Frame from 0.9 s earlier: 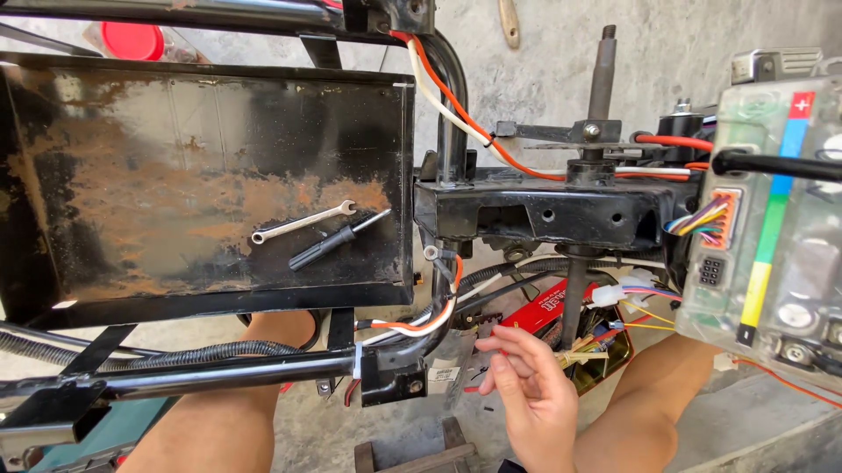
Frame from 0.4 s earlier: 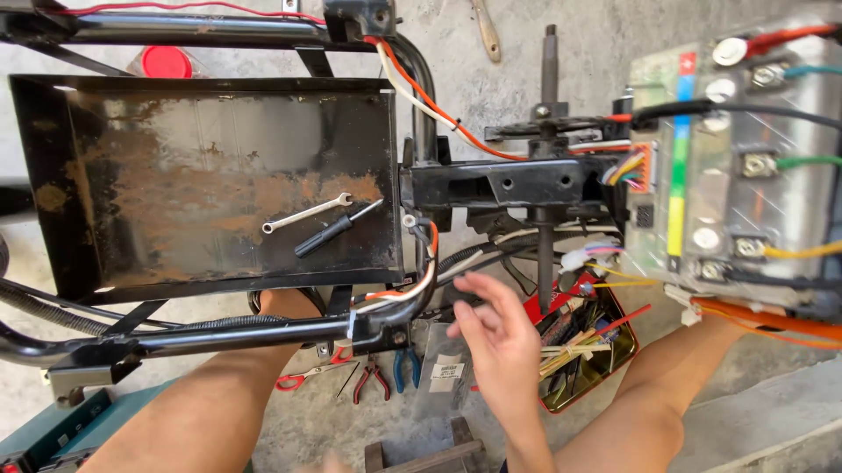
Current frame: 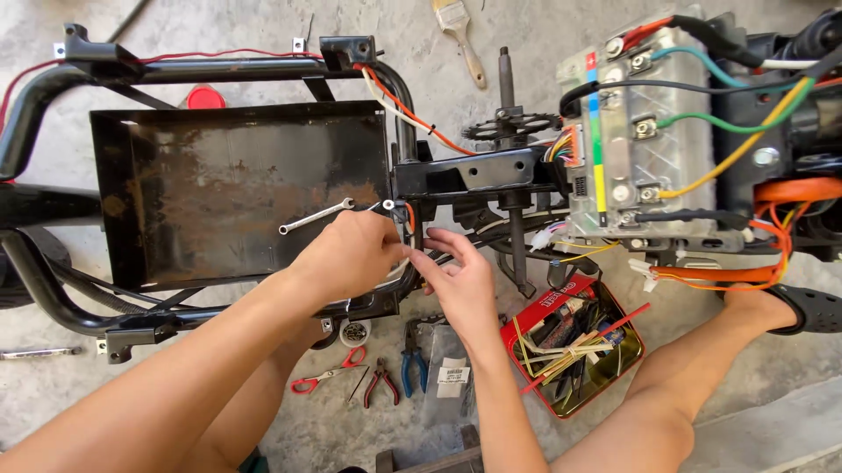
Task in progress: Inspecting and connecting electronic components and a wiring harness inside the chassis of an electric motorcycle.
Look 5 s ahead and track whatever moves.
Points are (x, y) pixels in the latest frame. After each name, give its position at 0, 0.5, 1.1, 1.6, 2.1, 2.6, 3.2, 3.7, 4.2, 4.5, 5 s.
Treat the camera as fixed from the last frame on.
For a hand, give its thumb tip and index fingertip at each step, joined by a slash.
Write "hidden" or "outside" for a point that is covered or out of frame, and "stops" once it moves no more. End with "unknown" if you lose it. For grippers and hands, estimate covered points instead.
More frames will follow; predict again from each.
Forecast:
orange and white wire pair with ring terminals: (407, 252) (401, 251) (409, 269) (408, 270) (415, 268) (418, 279) (447, 284) (473, 258) (469, 255) (469, 266) (478, 280)
left hand: (407, 250)/(390, 249) (409, 199)/(385, 179) (405, 222)/(382, 216) (370, 206)/(371, 204) (339, 229)/(332, 220) (357, 256)/(359, 252) (389, 258)/(398, 260) (399, 254)/(415, 255) (401, 247)/(413, 244) (388, 252)/(400, 248) (381, 250)/(398, 252)
right hand: (417, 253)/(429, 230) (411, 241)/(426, 229) (436, 243)/(417, 237) (438, 249)/(438, 236) (446, 264)/(451, 244) (452, 266)/(460, 235) (477, 285)/(489, 261) (471, 257)/(482, 238) (484, 251)/(496, 237) (496, 262)/(510, 253) (505, 293)/(524, 279)

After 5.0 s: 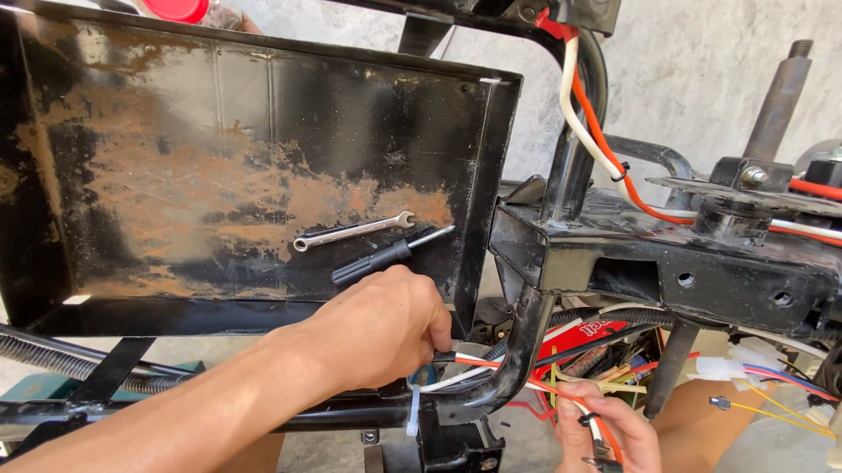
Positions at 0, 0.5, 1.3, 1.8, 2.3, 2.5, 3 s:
orange and white wire pair with ring terminals: (537, 384) (528, 375) (482, 386) (476, 371) stops
left hand: (415, 347)/(440, 347) (441, 391)/(425, 385) (424, 412)/(443, 382) (461, 373)/(431, 359) (460, 368)/(426, 360) (432, 372)/(435, 362) (432, 392)/(455, 352)
right hand: (566, 403)/(601, 398) (560, 383)/(590, 353) (517, 392)/(502, 370) (517, 398)/(491, 365) (492, 383)/(497, 360) (495, 391)/(502, 366) (499, 387)/(500, 367)

